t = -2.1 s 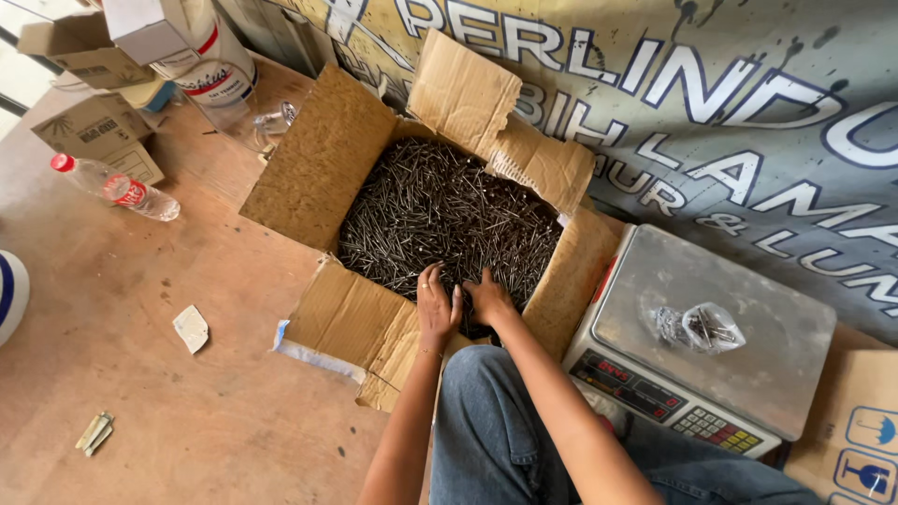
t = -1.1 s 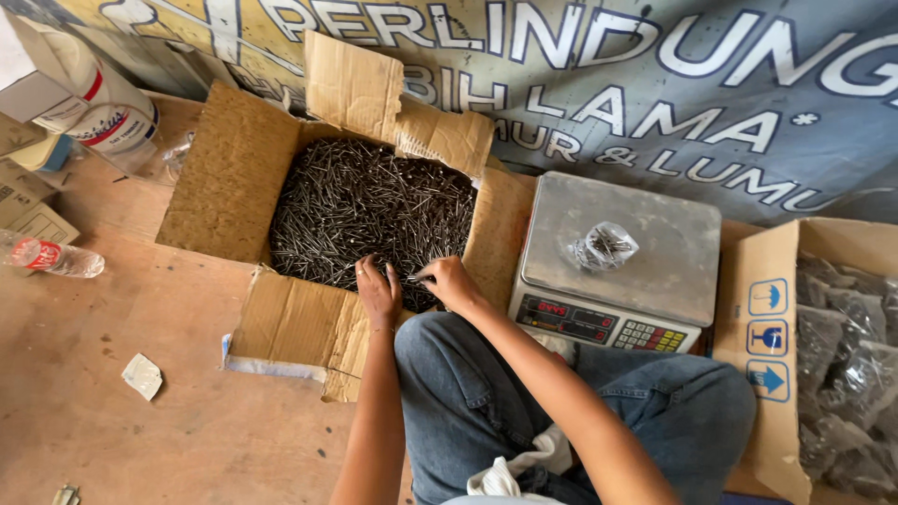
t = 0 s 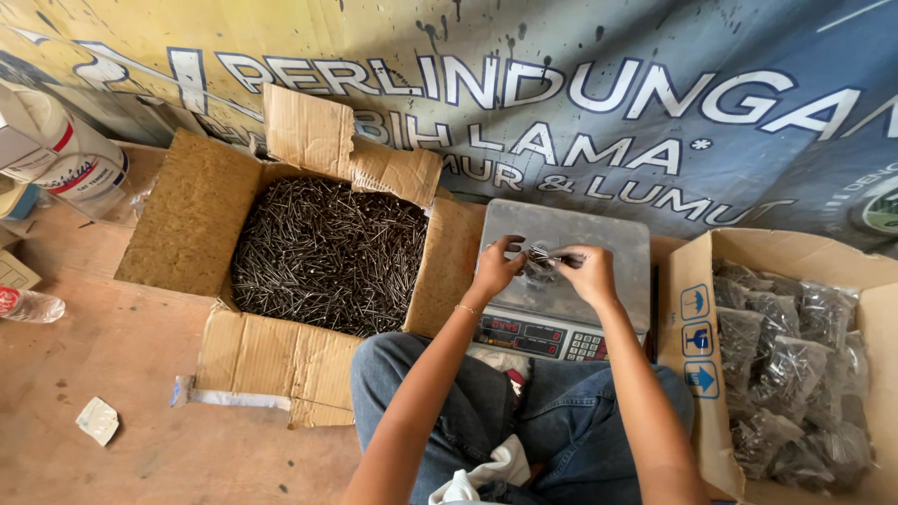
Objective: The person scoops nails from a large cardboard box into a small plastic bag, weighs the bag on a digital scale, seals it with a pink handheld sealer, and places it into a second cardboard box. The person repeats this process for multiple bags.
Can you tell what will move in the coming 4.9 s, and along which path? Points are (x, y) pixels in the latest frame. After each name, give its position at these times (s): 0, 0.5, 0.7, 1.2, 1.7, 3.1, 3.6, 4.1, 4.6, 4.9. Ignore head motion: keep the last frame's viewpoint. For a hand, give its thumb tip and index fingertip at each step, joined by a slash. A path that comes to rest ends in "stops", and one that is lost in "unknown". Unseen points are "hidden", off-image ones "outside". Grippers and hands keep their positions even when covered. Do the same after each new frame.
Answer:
small bunch of dark nails: (553, 258) (558, 253) (540, 253) (526, 253) (551, 260) (537, 253) hidden hidden hidden hidden
left hand: (526, 254)/(522, 240) (532, 257)/(530, 248) (533, 256)/(530, 245) (521, 255)/(521, 245) (524, 259)/(523, 248) (528, 255)/(537, 248) (533, 248)/(525, 216) (518, 250)/(493, 207) (378, 283)/(351, 251) (355, 301)/(330, 274)
right hand: (548, 263)/(549, 251) (555, 252)/(557, 245) (542, 263)/(545, 251) (538, 255)/(540, 257) (555, 266)/(561, 263) (552, 268)/(555, 258) (553, 254)/(553, 235) (526, 251)/(525, 235) (417, 280)/(412, 269) (388, 317)/(388, 307)

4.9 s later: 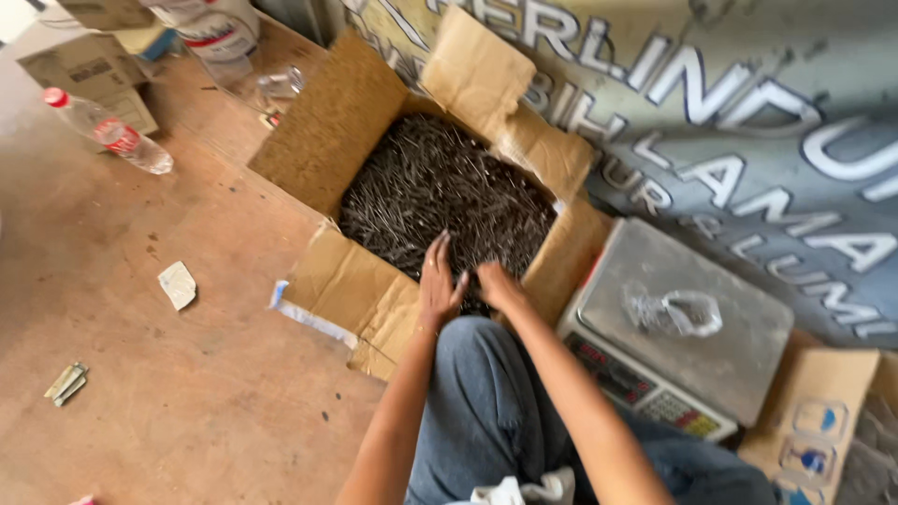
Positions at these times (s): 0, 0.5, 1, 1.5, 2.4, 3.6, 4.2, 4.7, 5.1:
small clear plastic bag of nails: (675, 313) (675, 313) (675, 313) (675, 313) (701, 318) (735, 341) stops
small bunch of dark nails: hidden hidden (487, 268) (709, 295) (698, 304) (683, 304) hidden hidden hidden
left hand: (468, 273)/(449, 235) (472, 280)/(451, 236) (469, 277)/(449, 239) (499, 251)/(508, 244) (670, 297)/(666, 283) (670, 290)/(666, 271) (627, 296)/(627, 273) (641, 300)/(642, 283) (657, 301)/(660, 286)
right hand: (477, 292)/(479, 281) (470, 293)/(469, 284) (490, 271)/(489, 259) (693, 301)/(712, 290) (708, 312)/(712, 298) (688, 314)/(702, 306) (630, 251)/(637, 236) (706, 295)/(718, 284) (679, 311)/(690, 300)

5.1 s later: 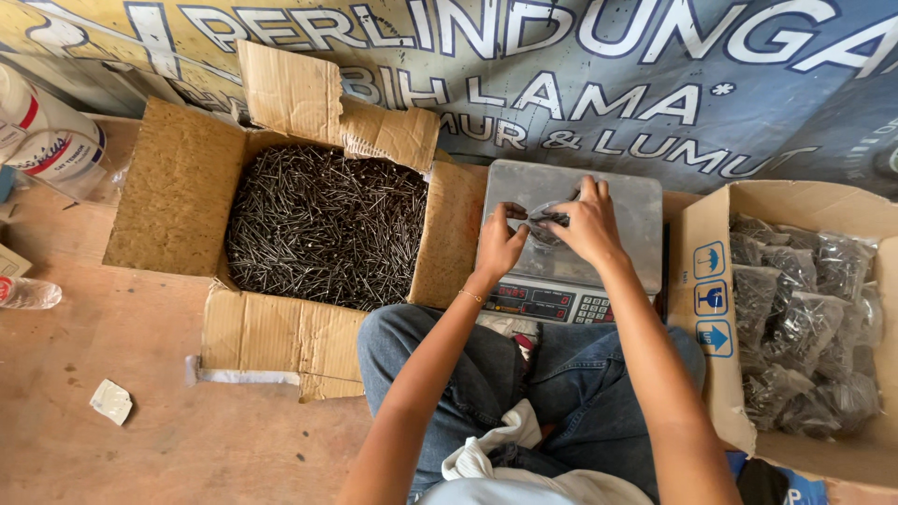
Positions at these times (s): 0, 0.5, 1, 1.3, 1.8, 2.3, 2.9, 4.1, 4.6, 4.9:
small bunch of dark nails: hidden hidden (369, 234) (380, 239) (484, 213) (539, 216) (549, 216) (530, 203) hidden hidden
left hand: (523, 226)/(521, 212) (520, 222)/(520, 211) (372, 244)/(369, 237) (389, 243)/(385, 235) (497, 219)/(494, 215) (538, 218)/(543, 207) (534, 217)/(542, 211) (533, 210)/(543, 203) stops
right hand: (547, 226)/(552, 213) (550, 221)/(552, 208) (411, 207)/(412, 200) (503, 212)/(504, 204) (568, 231)/(567, 214) (564, 224)/(569, 219) (566, 223)/(566, 216) (581, 211)/(579, 197) (578, 233)/(575, 217) (586, 216)/(585, 213)

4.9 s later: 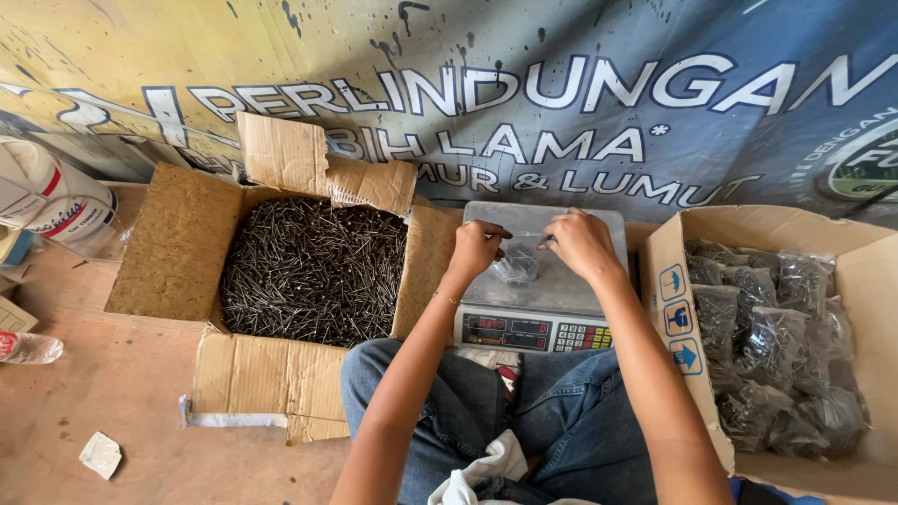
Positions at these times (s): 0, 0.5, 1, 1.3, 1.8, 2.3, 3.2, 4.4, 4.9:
left hand: (498, 239)/(510, 237) (497, 240)/(499, 237) (496, 239)/(493, 238) (497, 240)/(494, 237) (496, 243)/(492, 241) (498, 243)/(497, 240) (498, 252)/(496, 240) (519, 267)/(505, 248) (519, 253)/(515, 252)
right hand: (548, 247)/(547, 244) (558, 238)/(554, 238) (553, 240)/(550, 225) (551, 247)/(549, 239) (537, 264)/(537, 242) (545, 246)/(541, 244) (543, 249)/(540, 242) (529, 245)/(532, 240) (529, 256)/(544, 220)

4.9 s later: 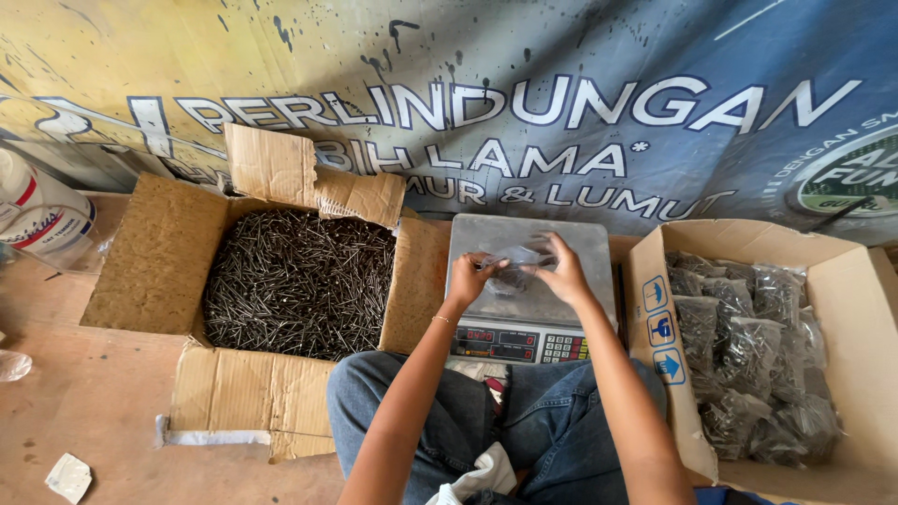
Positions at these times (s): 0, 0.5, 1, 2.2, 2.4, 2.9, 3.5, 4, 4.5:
left hand: (509, 264)/(505, 262) (494, 257)/(492, 255) (496, 258)/(486, 256) (492, 265)/(488, 261) (492, 262)/(486, 252) (489, 262)/(484, 254) (498, 262)/(493, 256) (497, 262)/(497, 257) (494, 262)/(489, 257)
right hand: (519, 266)/(534, 231) (530, 254)/(537, 252) (523, 260)/(524, 255) (529, 260)/(532, 260) (527, 263)/(532, 261) (520, 274)/(525, 259) (535, 256)/(537, 258) (536, 260)/(534, 259) (531, 271)/(536, 262)

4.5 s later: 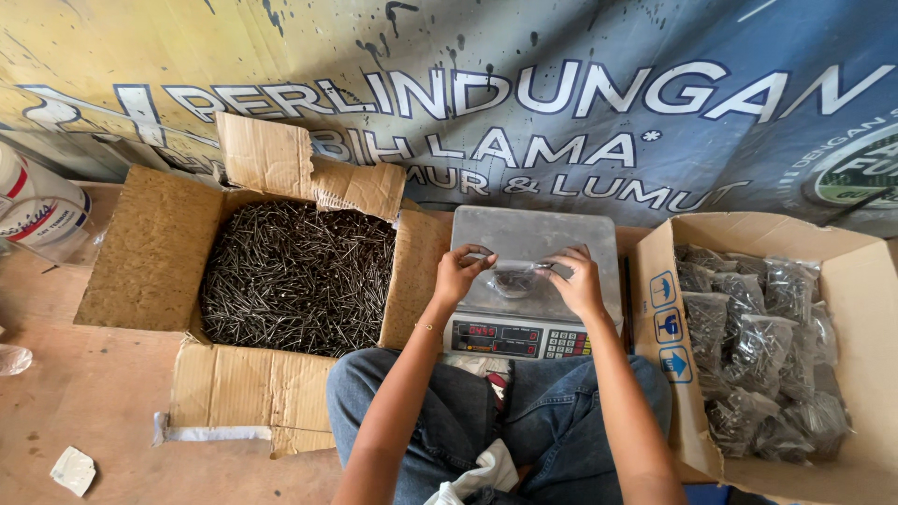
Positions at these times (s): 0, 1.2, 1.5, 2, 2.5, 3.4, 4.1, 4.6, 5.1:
pink handheld stapler: (497, 383) (497, 383) (497, 383) (497, 383) (497, 383) hidden (536, 297) (534, 263) (516, 255)
right hand: (535, 269)/(541, 260) (538, 267)/(538, 266) (539, 265)/(538, 264) (535, 261)/(540, 262) (535, 266)/(539, 262) (497, 387)/(494, 370) (540, 292)/(548, 274) (534, 257)/(555, 256) (515, 259)/(541, 257)

